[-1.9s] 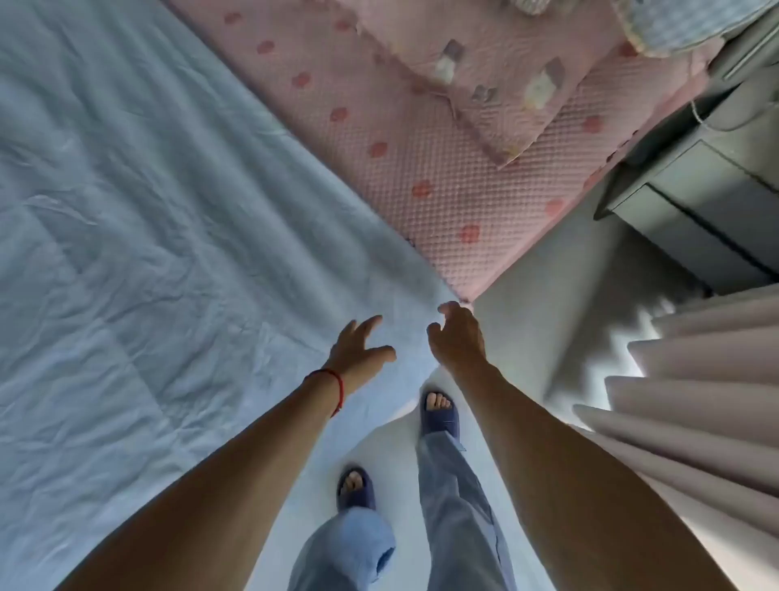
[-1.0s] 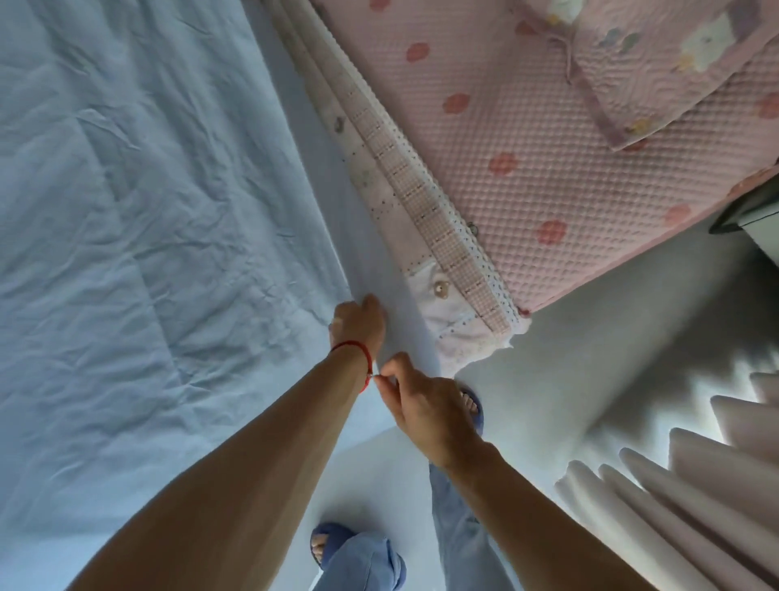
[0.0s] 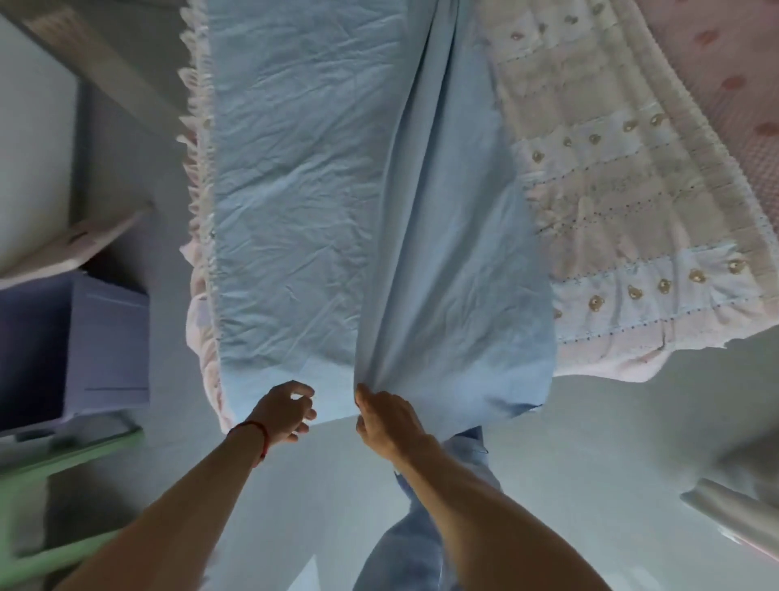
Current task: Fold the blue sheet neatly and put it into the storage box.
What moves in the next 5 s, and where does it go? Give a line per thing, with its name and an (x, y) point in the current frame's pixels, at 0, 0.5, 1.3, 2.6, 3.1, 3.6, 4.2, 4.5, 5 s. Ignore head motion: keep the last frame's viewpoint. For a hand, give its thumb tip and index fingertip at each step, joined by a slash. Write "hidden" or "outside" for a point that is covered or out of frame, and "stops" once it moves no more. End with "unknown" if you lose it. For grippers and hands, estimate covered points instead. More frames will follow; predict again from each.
blue sheet: (365, 195) (285, 162) (443, 111) (443, 111) (443, 111) (443, 111) (443, 111) (443, 111) outside
left hand: (304, 406)/(315, 401) (213, 393)/(224, 378) outside outside outside outside outside outside outside
right hand: (365, 412)/(364, 397) (334, 419)/(342, 407) outside outside outside outside outside outside outside

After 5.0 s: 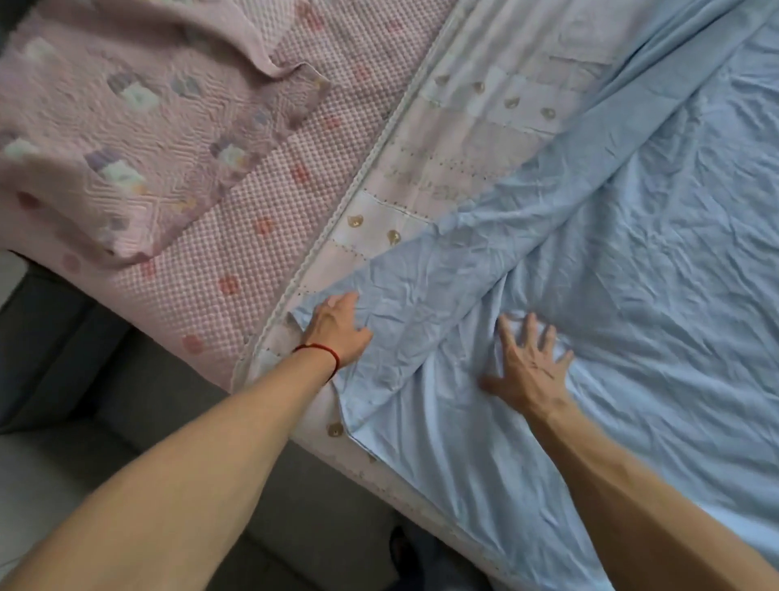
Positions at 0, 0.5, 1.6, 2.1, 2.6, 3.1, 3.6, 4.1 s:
blue sheet: (633, 268) (607, 292) outside outside outside outside outside outside
left hand: (366, 327)/(351, 294) (438, 367)/(427, 371) (681, 564)/(676, 541) (667, 535)/(667, 524) (669, 531)/(663, 522) outside outside outside
right hand: (478, 382)/(502, 317) (479, 379)/(499, 317) (741, 532)/(760, 459) (728, 535)/(730, 456) (732, 540)/(724, 457) outside outside outside

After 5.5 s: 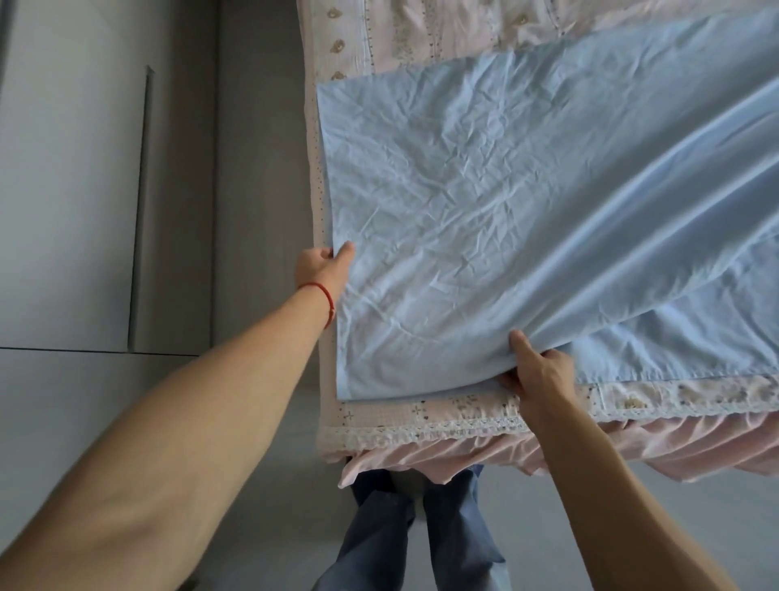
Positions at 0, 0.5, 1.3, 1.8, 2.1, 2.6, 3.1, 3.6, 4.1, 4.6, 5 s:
blue sheet: (572, 207) (600, 205) (657, 215) (628, 215) (646, 216) (726, 198) outside outside outside outside outside
left hand: (353, 246)/(342, 268) (330, 257)/(326, 255) (491, 374)/(515, 378) (426, 390)/(440, 375) (432, 420)/(440, 385) (756, 325)/outside outside outside outside outside outside
right hand: (509, 330)/(513, 341) (569, 310)/(557, 330) (663, 318)/(660, 328) (620, 356)/(619, 372) (615, 360)/(613, 383) outside outside outside outside outside outside

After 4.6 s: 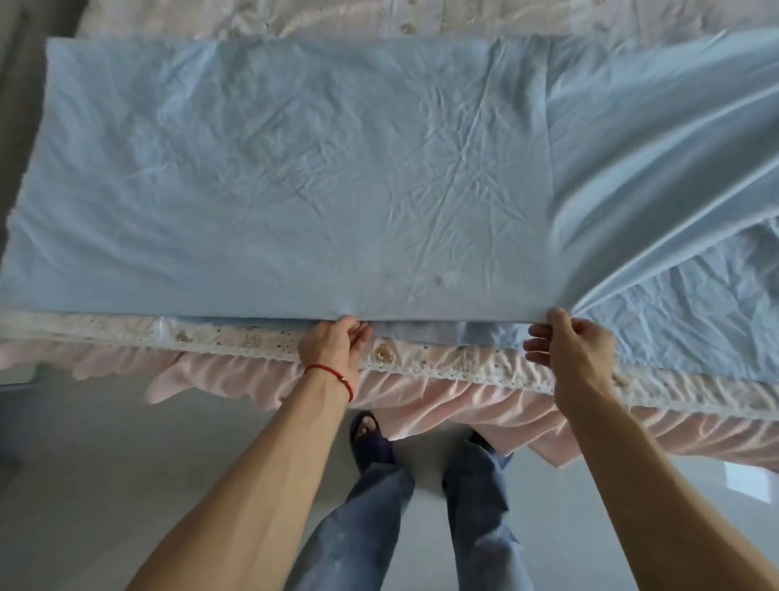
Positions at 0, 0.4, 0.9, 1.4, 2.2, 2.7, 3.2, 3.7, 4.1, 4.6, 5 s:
blue sheet: (426, 189) (439, 197) (490, 204) (581, 194) (637, 213) (674, 211) (724, 205) (693, 207) (670, 210) (685, 209) (768, 215)
left hand: (360, 322)/(354, 321) (353, 339)/(352, 337) (457, 346)/(449, 312) (723, 294)/(735, 267) (710, 292)/(722, 234) (724, 256)/(733, 242) outside outside outside outside outside
right hand: (554, 316)/(537, 330) (548, 339)/(534, 354) (633, 318)/(609, 349) (732, 327)/(770, 305) outside outside outside outside outside outside outside

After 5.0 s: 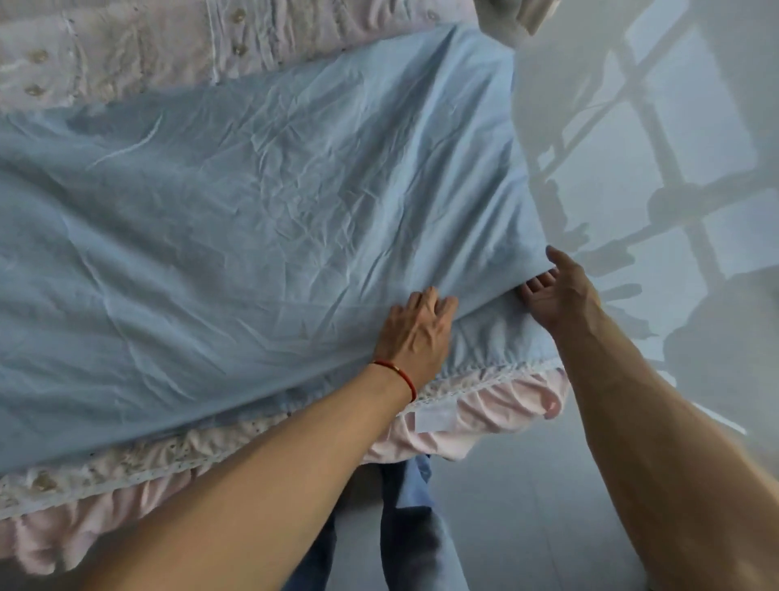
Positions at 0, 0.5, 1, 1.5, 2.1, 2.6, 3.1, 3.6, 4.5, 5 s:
blue sheet: (243, 244) (315, 218) (321, 234) (277, 241) (277, 241) (277, 241) (277, 241) (311, 243) (361, 219) (301, 182)
left hand: (432, 338)/(441, 310) (509, 313)/(511, 314) (511, 351)/(518, 356) (421, 308)/(425, 264) (422, 203)/(413, 165) (419, 202)/(407, 168) (490, 213)/(458, 181) (545, 303)/(509, 313) (616, 276)/(612, 296) (719, 298)/(710, 295)
right hand: (539, 249)/(532, 251) (609, 275)/(614, 275) (612, 322)/(611, 325) (495, 282)/(518, 245) (433, 215)/(447, 178) (432, 232)/(436, 199) (474, 76)/(477, 57) (514, 31)/(534, 41) (561, 32)/(564, 41) outside

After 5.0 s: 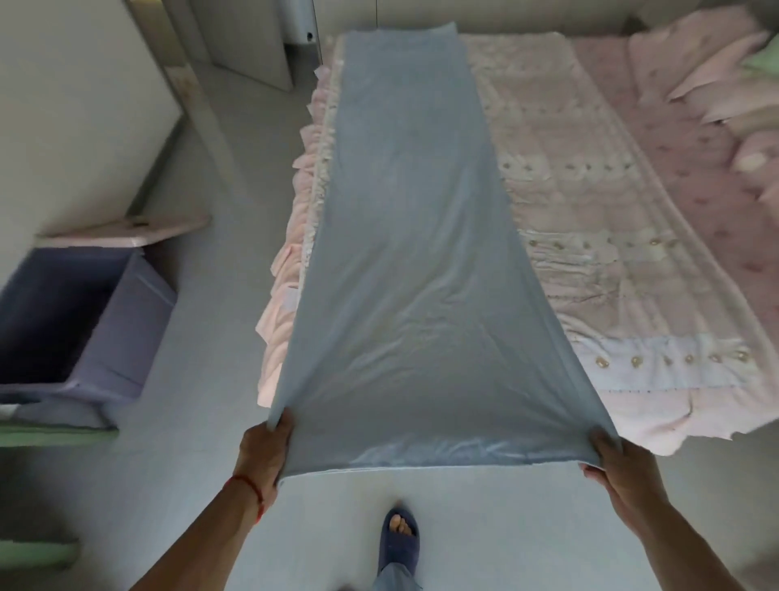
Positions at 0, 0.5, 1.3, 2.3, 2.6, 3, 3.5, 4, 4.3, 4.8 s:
blue sheet: (414, 225) (408, 212) (416, 190) (416, 244) (414, 246) (416, 245) (414, 244) (415, 238) (415, 225) (413, 178)
left hand: (290, 409)/(294, 427) (268, 394)/(270, 417) (297, 278)/(301, 276) (305, 247)/(314, 263) (325, 277)/(318, 282) (317, 265)/(310, 286) (307, 307)/(304, 322) (314, 321)/(308, 334) (307, 303)/(303, 296) (308, 177)/(317, 183)
right hand: (587, 420)/(592, 431) (620, 423)/(618, 425) (561, 273)/(558, 266) (510, 258)/(516, 276) (516, 280)/(521, 295) (514, 287)/(525, 297) (525, 311)/(530, 334) (523, 322)/(535, 335) (529, 291)/(539, 291) (519, 181)/(517, 182)

